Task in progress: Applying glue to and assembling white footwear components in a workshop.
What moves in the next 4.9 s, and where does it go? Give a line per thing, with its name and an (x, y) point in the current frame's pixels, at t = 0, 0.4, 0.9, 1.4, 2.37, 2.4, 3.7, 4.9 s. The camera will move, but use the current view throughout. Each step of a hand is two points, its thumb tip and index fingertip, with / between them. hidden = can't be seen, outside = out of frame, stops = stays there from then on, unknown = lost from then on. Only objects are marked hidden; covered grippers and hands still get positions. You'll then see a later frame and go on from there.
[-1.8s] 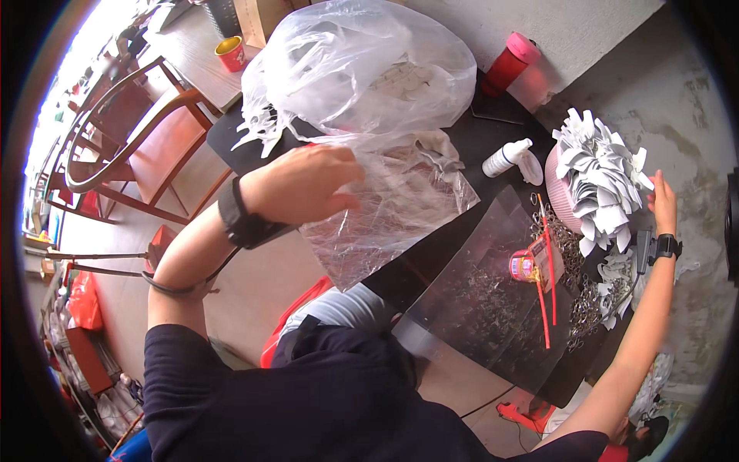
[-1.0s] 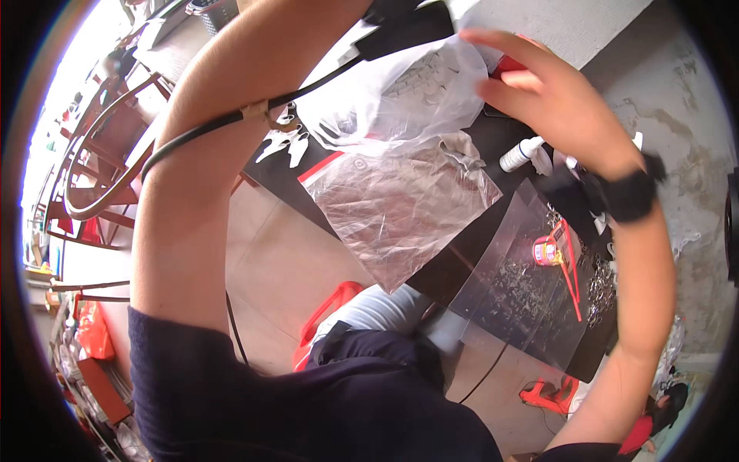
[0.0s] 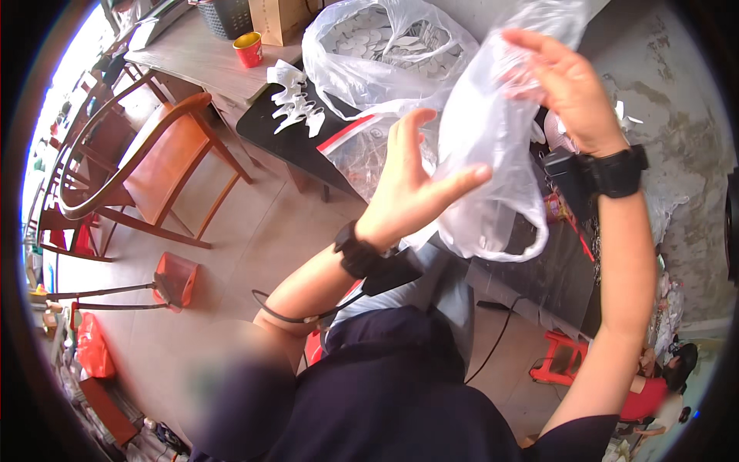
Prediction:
thin translucent plastic carrier bag: (494, 150) (472, 188) (475, 153) (473, 167) (377, 193) (383, 193) (323, 284) (643, 340)
bundle of white footwear components: hidden (448, 172) (420, 201) (466, 198) (496, 234) (494, 233) (440, 63) (433, 158)
left hand: (474, 181)/(428, 112) (396, 161)/(396, 168) (425, 189)/(429, 173) (350, 136)/(375, 105) (231, 162)/(260, 153) (227, 167)/(257, 159) (211, 308)/(219, 247) (514, 388)/(524, 372)
right hand: (526, 54)/(504, 37) (572, 161)/(567, 147) (408, 205)/(438, 161) (487, 166)/(495, 142) (547, 238)/(499, 184) (547, 237)/(501, 179) (452, 131)/(458, 132) (662, 363)/(663, 358)

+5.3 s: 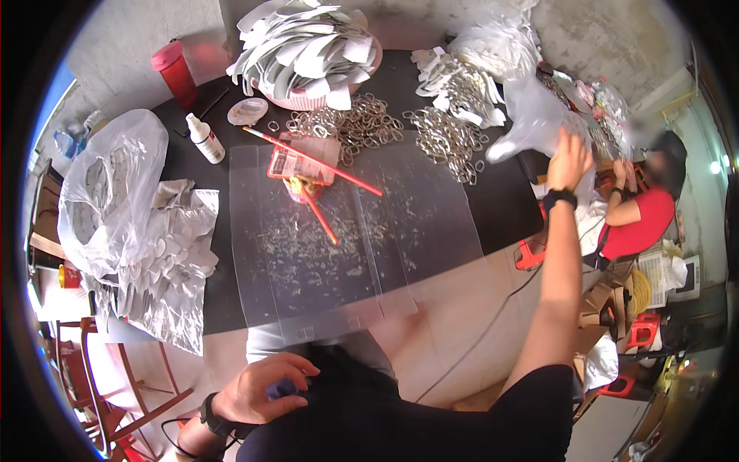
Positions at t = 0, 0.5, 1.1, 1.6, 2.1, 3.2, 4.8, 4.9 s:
thin translucent plastic carrier bag: (537, 121) (520, 135) (472, 167) (472, 167) (523, 151) (410, 392) hidden hidden
left hand: (304, 406)/(303, 391) (294, 395)/(288, 383) (147, 279)/(130, 263) (154, 270)/(141, 254) (143, 285)/(136, 267) (451, 401)/(460, 372) (71, 182)/(75, 164) (118, 273)/(113, 245)
right hand: (562, 149)/(562, 127) (529, 170)/(527, 152) (351, 298)/(336, 291) (430, 234)/(434, 219) (552, 169)/(553, 167) (443, 395)/(443, 376) (201, 318)/(195, 306) (175, 268)/(171, 255)

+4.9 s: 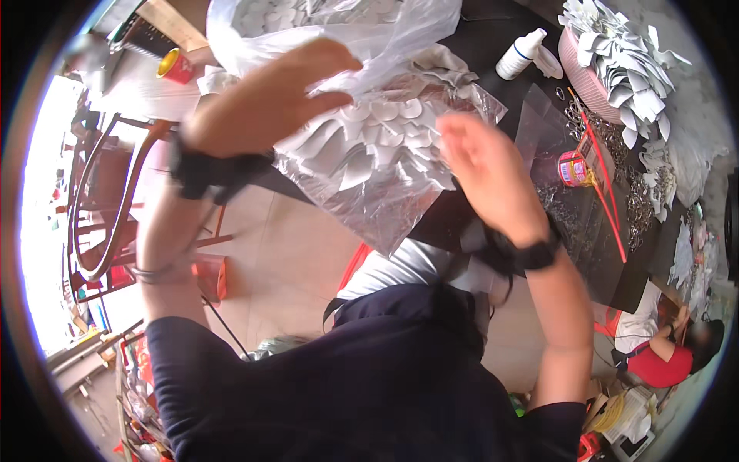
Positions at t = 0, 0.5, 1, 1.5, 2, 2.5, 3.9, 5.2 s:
bundle of white footwear components: (369, 139) (369, 139) (369, 139) (369, 139) (369, 139) (369, 139) (369, 139) (418, 145)
white notched footwear piece: hidden (373, 105) (548, 243) (565, 258) (554, 222) (569, 228) (557, 223) (557, 223)
red-handled brush caked with yellow glue: (610, 219) (610, 219) (610, 219) (610, 219) (610, 219) (604, 218) (624, 207) (624, 207)
left hand: (338, 98)/(346, 60) (331, 116)/(322, 103) (488, 321)/(491, 285) (519, 223)/(513, 222) (518, 274)/(544, 238) (545, 259)/(565, 221) (371, 137)/(374, 108) (340, 103)/(351, 98)
right hand: (446, 153)/(445, 135) (425, 115)/(428, 100) (515, 265)/(504, 239) (571, 282)/(566, 259) (567, 234)/(571, 216) (599, 221)/(604, 204) (552, 262)/(553, 248) (412, 149)/(407, 122)

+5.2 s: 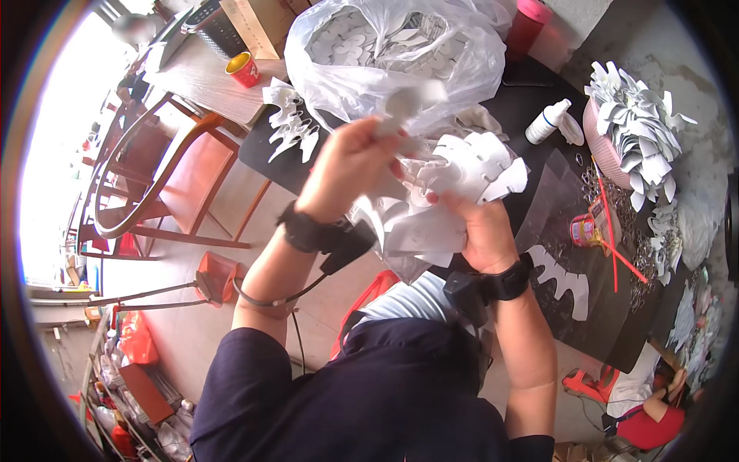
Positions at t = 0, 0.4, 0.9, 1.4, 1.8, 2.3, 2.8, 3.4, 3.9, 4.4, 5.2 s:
bundle of white footwear components: (450, 191) (438, 171) (428, 157) (444, 190) stops
white notched footwear piece: (393, 127) (343, 181) (408, 221) (496, 288) (556, 317) (543, 304) (554, 305) stops
white notched footwear piece: hidden hidden hidden hidden hidden hidden (424, 184) (452, 230) (550, 334) (557, 265) (528, 201)
left hand: (398, 141)/(406, 139) (346, 167)/(366, 165) (408, 200)/(425, 184) (476, 259)/(482, 245) (518, 319)/(519, 285) (498, 276)/(510, 260) (442, 211)/(434, 172) (474, 309)/(490, 287) (542, 315)/(544, 276) (544, 237)/(545, 225) (430, 214)/(436, 182)
right hand: (447, 192)/(446, 169) (434, 167)/(426, 151) (466, 160)/(476, 144) (505, 319)/(515, 300) (563, 332)/(557, 331) (567, 326)/(585, 310) (537, 321)/(547, 309) (491, 273)/(491, 246) (585, 356)/(580, 343) (583, 288)/(580, 277) (500, 231)/(508, 218)

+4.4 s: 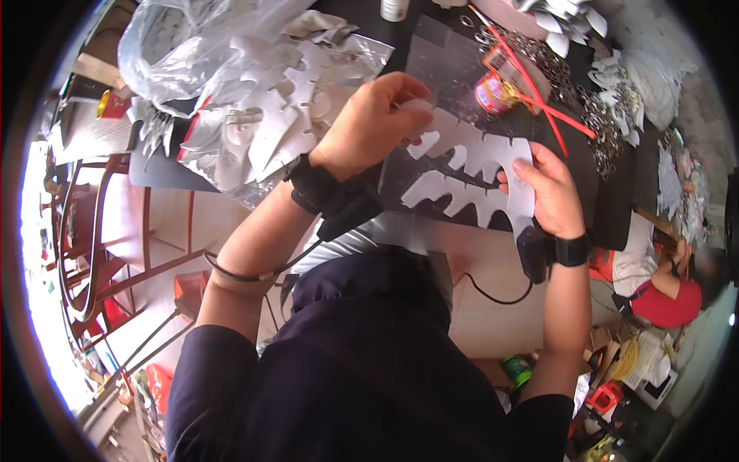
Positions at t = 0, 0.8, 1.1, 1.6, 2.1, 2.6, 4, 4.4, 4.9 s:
bundle of white footwear components: (271, 121) (271, 121) (271, 121) (271, 121) (271, 121) (271, 121) (261, 126) (275, 125) (253, 108)
white notched footwear piece: (479, 144) (401, 85) stops
white notched footwear piece: hidden (264, 76) (263, 75) (250, 75) (382, 77) stops
left hand: (425, 112)/(426, 98) (289, 143)/(276, 108) (252, 129)/(253, 116) (230, 126)/(235, 112) (248, 138)/(258, 116) (260, 162)/(247, 127) (214, 150)/(244, 144) (259, 145)/(225, 117) (215, 133)/(201, 110)
right hand: (517, 162)/(510, 149) (365, 127)/(367, 108) (298, 134)/(311, 130) (247, 109)/(245, 93) (431, 77)/(425, 68) (260, 114)/(281, 103) (335, 140)/(340, 109) (329, 135)/(337, 105) (299, 156)/(300, 122)

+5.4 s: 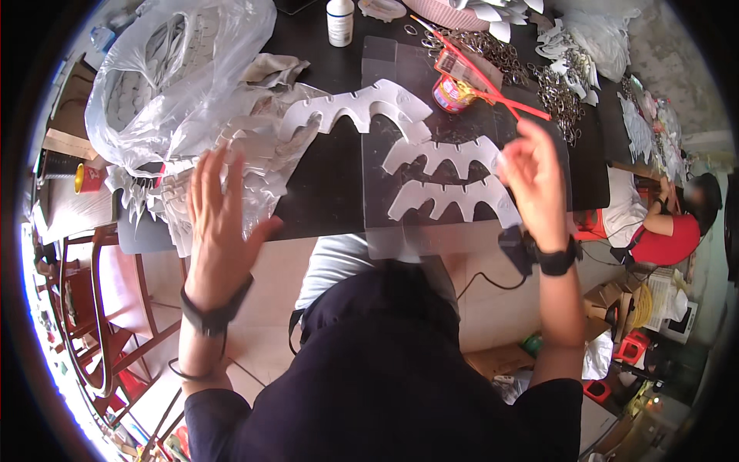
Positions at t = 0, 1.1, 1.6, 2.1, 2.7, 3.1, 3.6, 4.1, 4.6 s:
red-handled brush caked with yellow glue: (516, 106) (512, 92) (527, 104) (533, 119) (548, 101) (579, 109) (519, 161) (520, 181) (511, 184)
left hand: (263, 220)/(244, 152) (459, 114)/(440, 80) (462, 116)/(438, 76) (410, 203)/(412, 159) unknown
right hand: (497, 155)/(513, 127) (507, 75)/(505, 94) (556, 91)/(542, 100) (558, 119)/(547, 119) (591, 129)/(576, 120) (614, 144)/(605, 139) (561, 165)/(546, 164) (559, 190)/(547, 189) (543, 190)/(531, 188)

